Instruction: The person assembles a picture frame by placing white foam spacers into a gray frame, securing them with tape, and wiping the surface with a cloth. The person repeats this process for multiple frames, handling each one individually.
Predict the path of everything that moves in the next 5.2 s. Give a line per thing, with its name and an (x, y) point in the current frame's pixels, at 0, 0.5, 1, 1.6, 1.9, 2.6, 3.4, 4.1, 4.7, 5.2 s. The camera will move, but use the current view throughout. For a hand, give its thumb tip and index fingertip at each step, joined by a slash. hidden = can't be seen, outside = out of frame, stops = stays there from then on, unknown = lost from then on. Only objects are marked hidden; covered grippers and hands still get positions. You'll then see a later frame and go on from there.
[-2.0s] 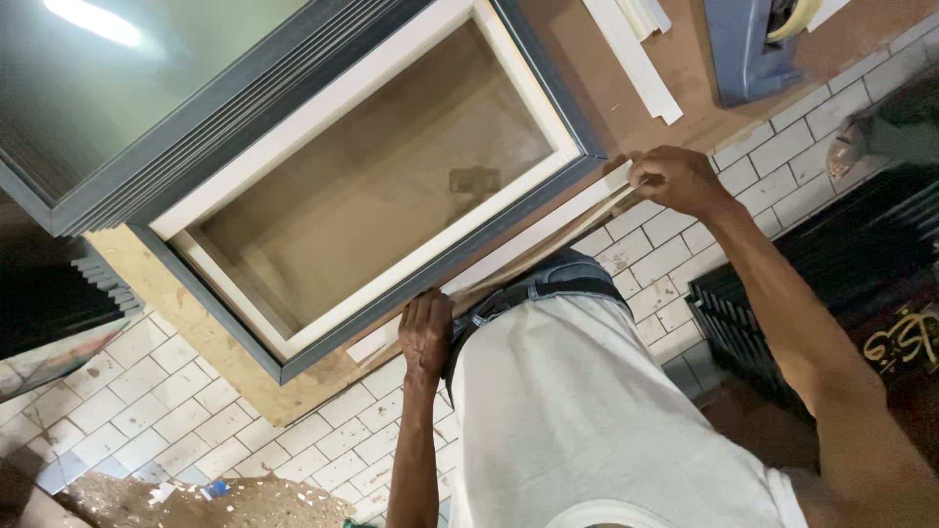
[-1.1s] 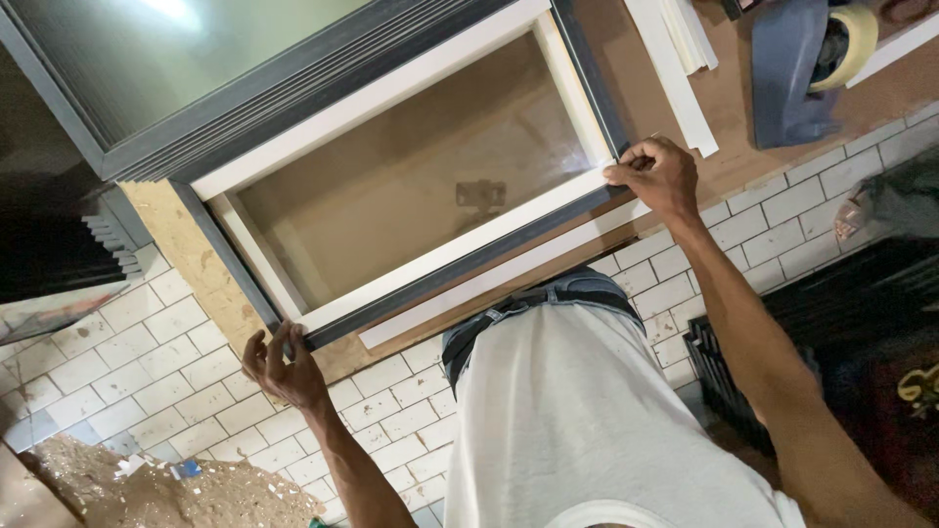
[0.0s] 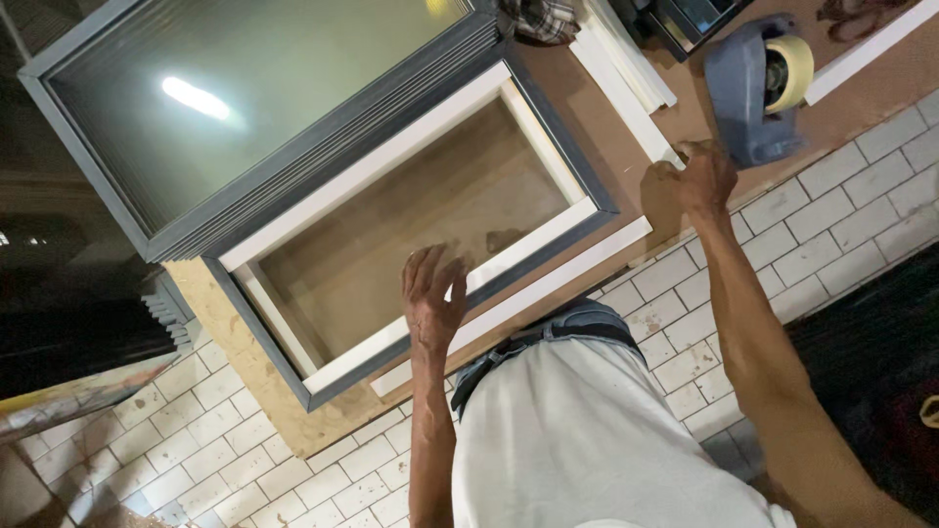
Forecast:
short white foam strip: hidden hidden (632, 114) (647, 111) (591, 99) (542, 132) (537, 123) (536, 119) (545, 137) (561, 149)
short white foam strip: hidden hidden (634, 127) (603, 156) (553, 163) (443, 233) (289, 297) (269, 311) (272, 325) (272, 325)
left hand: (457, 273)/(455, 264) (469, 292)/(469, 282) (550, 244)/(549, 232) (610, 183)/(614, 186) (562, 190)/(559, 190) (459, 252)/(455, 246) (308, 312)/(276, 289) (291, 330)/(273, 311) (531, 116)/(515, 74) (551, 119)/(518, 60)
right hand: (653, 163)/(674, 141) (664, 170)/(679, 155) (675, 184)/(673, 192) (671, 201)/(667, 205) (632, 196)/(633, 193) (583, 201)/(594, 185) (563, 186)/(572, 156) (569, 182)/(576, 151) (569, 200)/(573, 165) (635, 226)/(637, 199)

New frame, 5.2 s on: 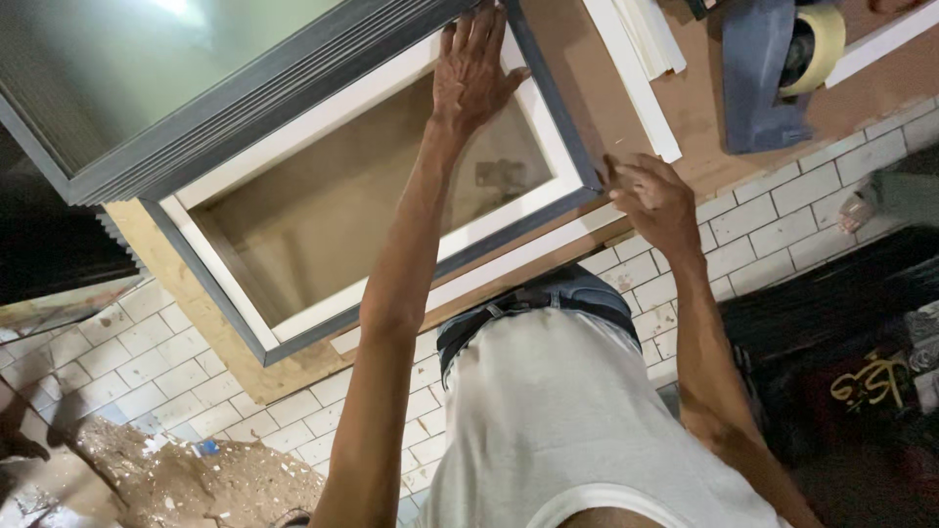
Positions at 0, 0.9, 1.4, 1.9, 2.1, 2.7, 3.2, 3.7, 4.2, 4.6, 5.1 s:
left hand: (537, 68)/outside (557, 145)/(532, 82) (508, 181)/(497, 141) (496, 216)/(493, 191) (491, 218)/(488, 195) (498, 215)/(493, 191) (593, 200)/(593, 173) (596, 201)/(600, 191) (556, 185)/(564, 164) (542, 202)/(561, 177) (543, 209)/(571, 169)
right hand: (611, 198)/(617, 169) (710, 162)/(722, 143) (826, 127)/(820, 121) (791, 129)/(786, 125) (795, 132)/(791, 127) (772, 160)/(778, 152) (710, 221)/(676, 197) (655, 210)/(637, 164) (601, 199)/(599, 190) (603, 216)/(598, 207) (582, 222)/(575, 215)

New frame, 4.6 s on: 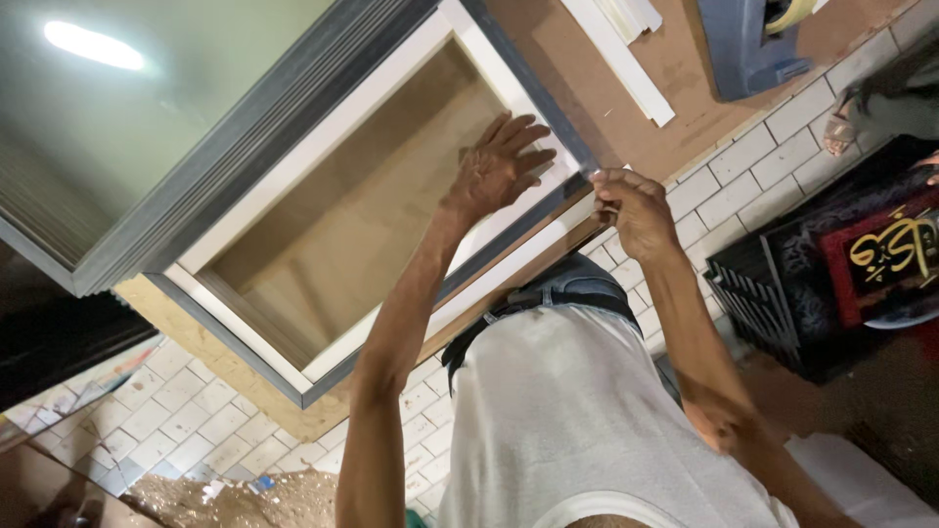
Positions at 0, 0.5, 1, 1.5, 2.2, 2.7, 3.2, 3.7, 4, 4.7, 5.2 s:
left hand: (539, 187)/(554, 158) (542, 194)/(562, 148) (536, 176)/(563, 181) (556, 177)/(560, 173) (567, 179)/(551, 163) (582, 194)/(559, 133) (541, 234)/(537, 221) (489, 229)/(486, 224) (501, 231)/(496, 225) (574, 166)/(562, 139) (472, 148)/(469, 138)
right hand: (603, 188)/(597, 180) (583, 199)/(575, 192) (584, 197)/(572, 190) (653, 222)/(645, 208) (774, 137)/(773, 123) (816, 34)/(801, 34) (788, 55)/(785, 41) (776, 85)/(774, 84) (777, 95)/(780, 88) (632, 156)/(591, 144) (541, 107)/(531, 76)

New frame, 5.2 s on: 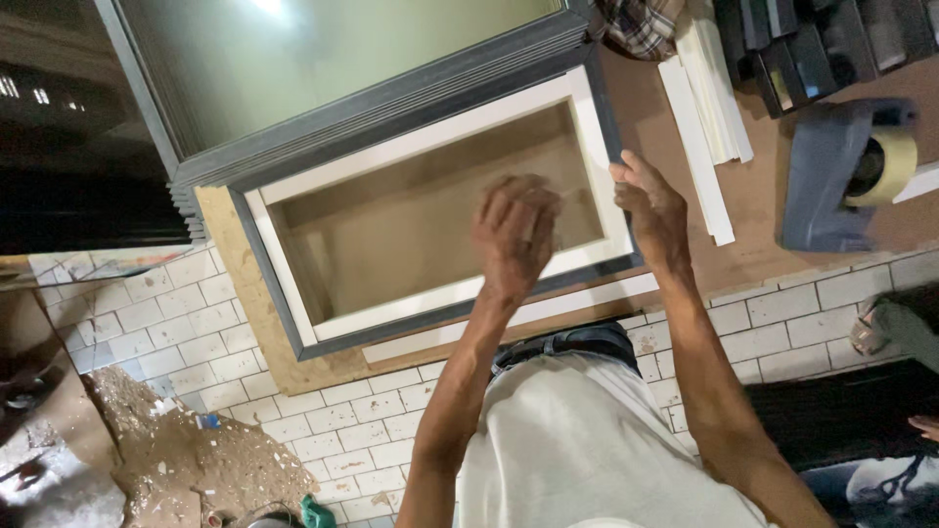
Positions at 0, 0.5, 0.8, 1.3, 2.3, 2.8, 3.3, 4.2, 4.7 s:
left hand: (552, 205)/(554, 196) (532, 144)/(542, 92) (539, 150)/(542, 97) (549, 141)/(545, 105) (561, 96)/(565, 74) (556, 89)/(565, 71) (561, 121)/(557, 75) (592, 141)/(582, 97) (594, 140)/(585, 97)
right hand: (621, 194)/(622, 165) (574, 144)/(580, 97) (577, 152)/(576, 107) (557, 148)/(566, 109) (566, 140)/(571, 100) (565, 129)/(576, 91) (573, 124)/(575, 91) (620, 102)/(571, 79) (608, 85)/(569, 51)

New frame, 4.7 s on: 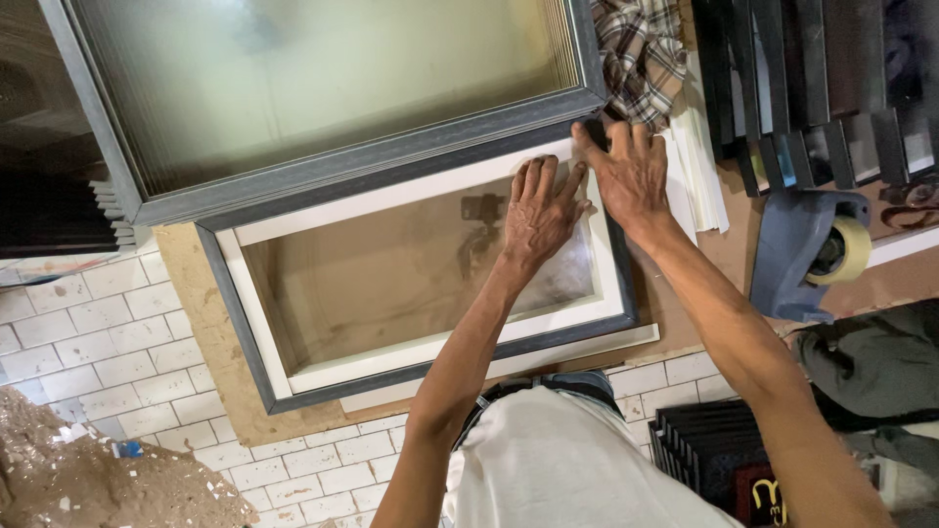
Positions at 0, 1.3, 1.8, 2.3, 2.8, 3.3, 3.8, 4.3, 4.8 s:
left hand: (586, 203)/(582, 163) (572, 370)/(580, 362) (578, 366)/(587, 357) (628, 372)/(632, 355) (594, 344)/(597, 337) (320, 386)/(304, 372) (283, 390)/(242, 395) (302, 353)/(252, 354) (307, 355)/(255, 352)
right hand: (602, 152)/(571, 118) (811, 307)/(810, 294) (792, 322)/(802, 316) (798, 369)/(773, 353) (642, 387)/(622, 353) (447, 348)/(454, 296) (314, 353)/(283, 352) (322, 353)/(271, 355) (325, 354)/(277, 357)

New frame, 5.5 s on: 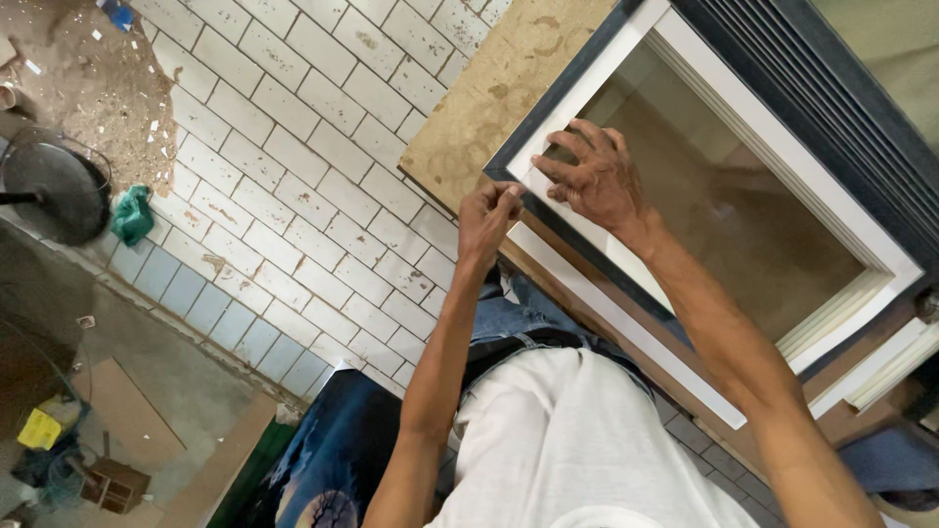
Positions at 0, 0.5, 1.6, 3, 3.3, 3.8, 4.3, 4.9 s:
left hand: (513, 186)/(520, 190) (511, 177)/(515, 185) (520, 155)/(521, 119) (648, 78)/(654, 54) (667, 78)/(674, 20) (652, 84)/(647, 15) (686, 182)/(684, 133) (737, 333)/(756, 331)
right hand: (552, 194)/(534, 163) (549, 187)/(528, 172) (522, 173)/(536, 165) (733, 340)/(758, 330) (734, 406)/(753, 402) (792, 520)/(807, 522) (838, 519)/(829, 507) (808, 519)/(813, 515)

